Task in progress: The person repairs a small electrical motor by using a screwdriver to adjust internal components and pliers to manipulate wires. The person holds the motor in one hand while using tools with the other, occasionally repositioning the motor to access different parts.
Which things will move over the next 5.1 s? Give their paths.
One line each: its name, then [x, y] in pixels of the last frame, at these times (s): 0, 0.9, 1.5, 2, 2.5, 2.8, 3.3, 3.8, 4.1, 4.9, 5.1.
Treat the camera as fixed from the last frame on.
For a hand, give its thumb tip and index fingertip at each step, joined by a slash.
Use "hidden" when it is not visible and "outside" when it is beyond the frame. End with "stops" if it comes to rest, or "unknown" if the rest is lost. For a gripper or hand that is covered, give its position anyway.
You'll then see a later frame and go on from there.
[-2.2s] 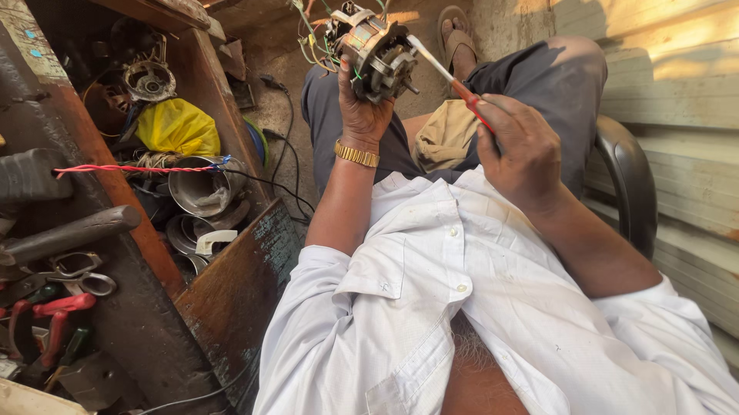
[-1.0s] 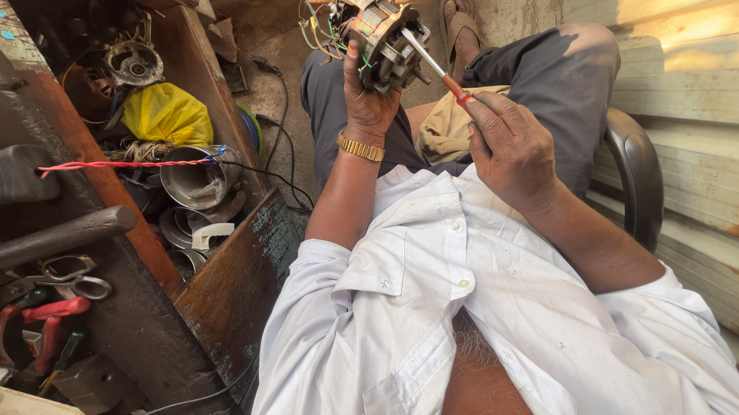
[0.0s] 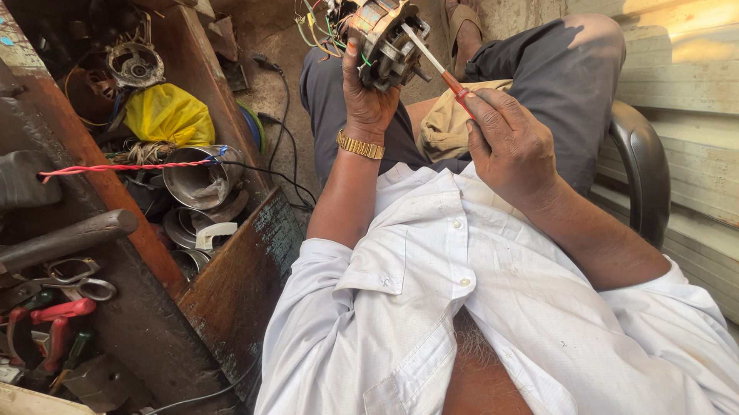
small electric motor with wires: [380, 38] [385, 39] [392, 39] [387, 38] [390, 40] [393, 41] [395, 45] [403, 48] [404, 49] [396, 54] [394, 56]
red-handled screwdriver: [453, 83] [460, 85] [468, 86] [466, 83] [468, 79] [472, 76] [474, 84] [478, 93] [479, 95] [466, 82] [463, 85]
left hand: [350, 50]/[380, 23] [358, 49]/[388, 27] [364, 52]/[391, 28] [362, 53]/[387, 29] [363, 51]/[386, 28] [365, 52]/[389, 30] [365, 53]/[392, 31] [374, 55]/[398, 35] [372, 61]/[395, 38] [358, 57]/[388, 38] [359, 55]/[388, 39]
right hand: [469, 125]/[469, 96] [476, 117]/[478, 96] [485, 110]/[484, 95] [482, 116]/[485, 96] [484, 113]/[489, 93] [485, 103]/[492, 80] [484, 105]/[490, 85] [497, 110]/[494, 97] [507, 112]/[497, 103] [476, 104]/[483, 92] [478, 100]/[479, 91]

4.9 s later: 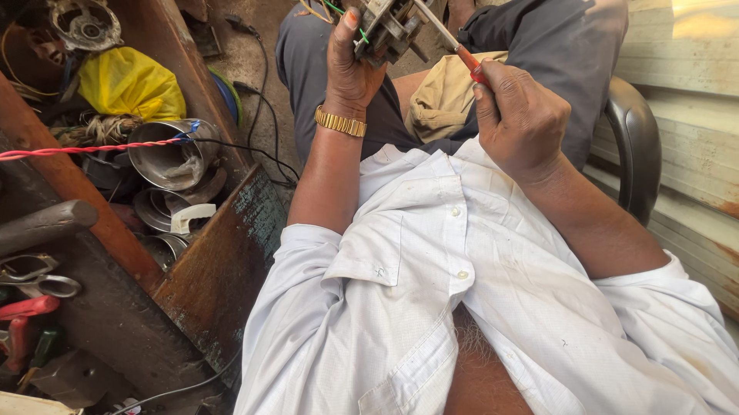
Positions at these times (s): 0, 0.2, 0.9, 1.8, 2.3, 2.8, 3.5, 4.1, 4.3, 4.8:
small electric motor with wires: [388, 21] [386, 23] [389, 28] [391, 32] [391, 29] [400, 27] [378, 2] [386, 2] [386, 6] [399, 9]
red-handled screwdriver: [466, 56] [462, 60] [470, 53] [468, 65] [469, 55] [470, 69] [541, 298] [562, 322] [552, 319] [528, 170]
left hand: [346, 23]/[378, 2] [346, 21]/[379, 3] [352, 26]/[377, 5] [352, 27]/[382, 7] [354, 30]/[374, 4] [354, 27]/[386, 2] [353, 14]/outside [357, 10]/outside [356, 11]/outside [387, 20]/[414, 1]
right hand: [477, 82]/[485, 69] [478, 78]/[480, 68] [482, 81]/[493, 68] [496, 78]/[484, 79] [479, 80]/[492, 73] [498, 82]/[483, 86] [596, 276]/[539, 270] [604, 311]/[538, 308] [591, 306]/[531, 301] [545, 208]/[520, 160]

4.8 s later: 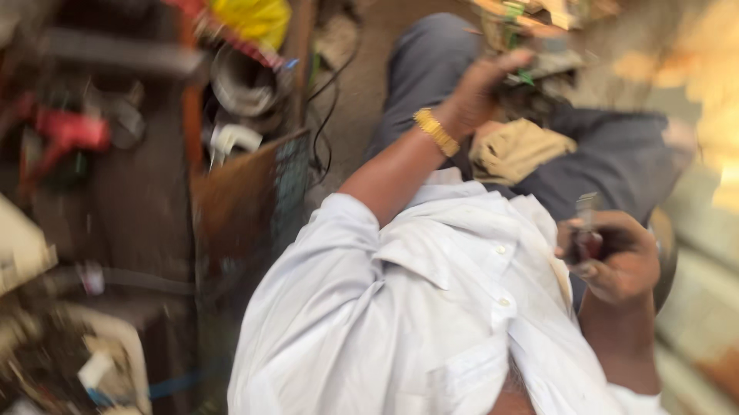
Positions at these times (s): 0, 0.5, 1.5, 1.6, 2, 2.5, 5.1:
small electric motor with wires: [535, 55] [450, 93] [141, 185] [137, 182] [105, 197] [106, 203] [152, 194]
red-handled screwdriver: [587, 233] [537, 169] [189, 163] [182, 152] [166, 137] [165, 154] [186, 227]
left hand: [522, 58]/[548, 56] [424, 127]/[443, 91] [146, 207]/[140, 171] [141, 210]/[134, 179] [101, 229]/[88, 190] [155, 226]/[3, 250] [129, 215]/[117, 207]
right hand: [589, 270]/[581, 222] [487, 212]/[539, 178] [213, 212]/[206, 181] [204, 204]/[195, 171] [187, 192]/[176, 155] [190, 200]/[178, 170] [251, 226]/[205, 237]

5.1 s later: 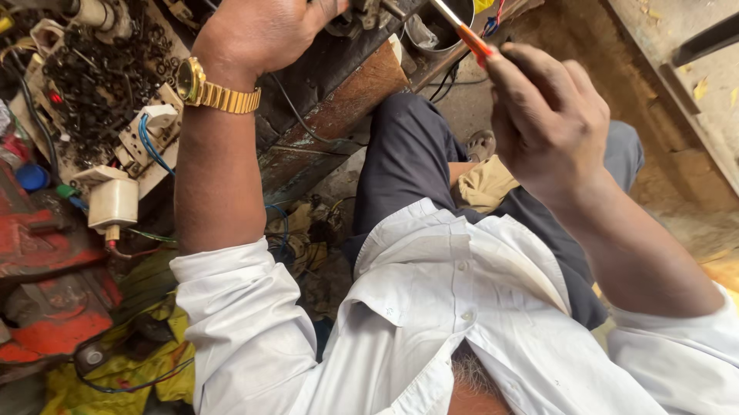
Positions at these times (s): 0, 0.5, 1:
small electric motor with wires: [367, 12] [365, 3] outside
red-handled screwdriver: [471, 39] [440, 20] outside
right hand: [504, 88]/[494, 57] [467, 64]/[446, 37] [474, 55]/[453, 20]

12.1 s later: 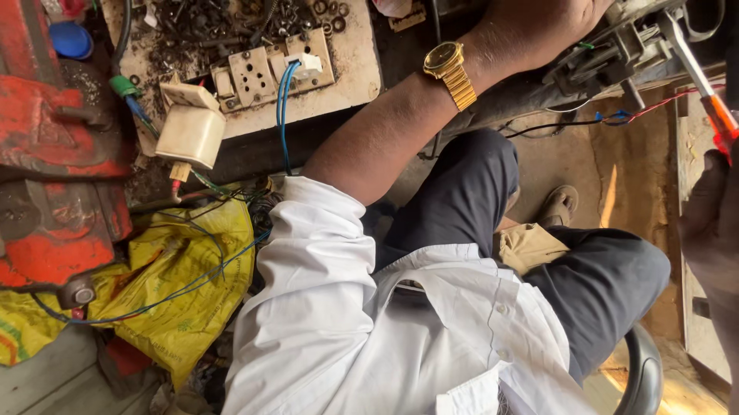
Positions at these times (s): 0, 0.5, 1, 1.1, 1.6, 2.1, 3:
small electric motor with wires: hidden [622, 33] [627, 30] [628, 29] [625, 25] [594, 25] [619, 30]
red-handled screwdriver: [716, 110] [709, 113] [720, 106] [719, 106] [714, 108] [720, 123] [592, 219]
right hand: [718, 173]/[732, 152] [707, 162]/[705, 155] [726, 162]/[734, 139] [725, 162]/[727, 147] [717, 169]/[723, 148] [721, 163]/outside [587, 239]/[589, 229]

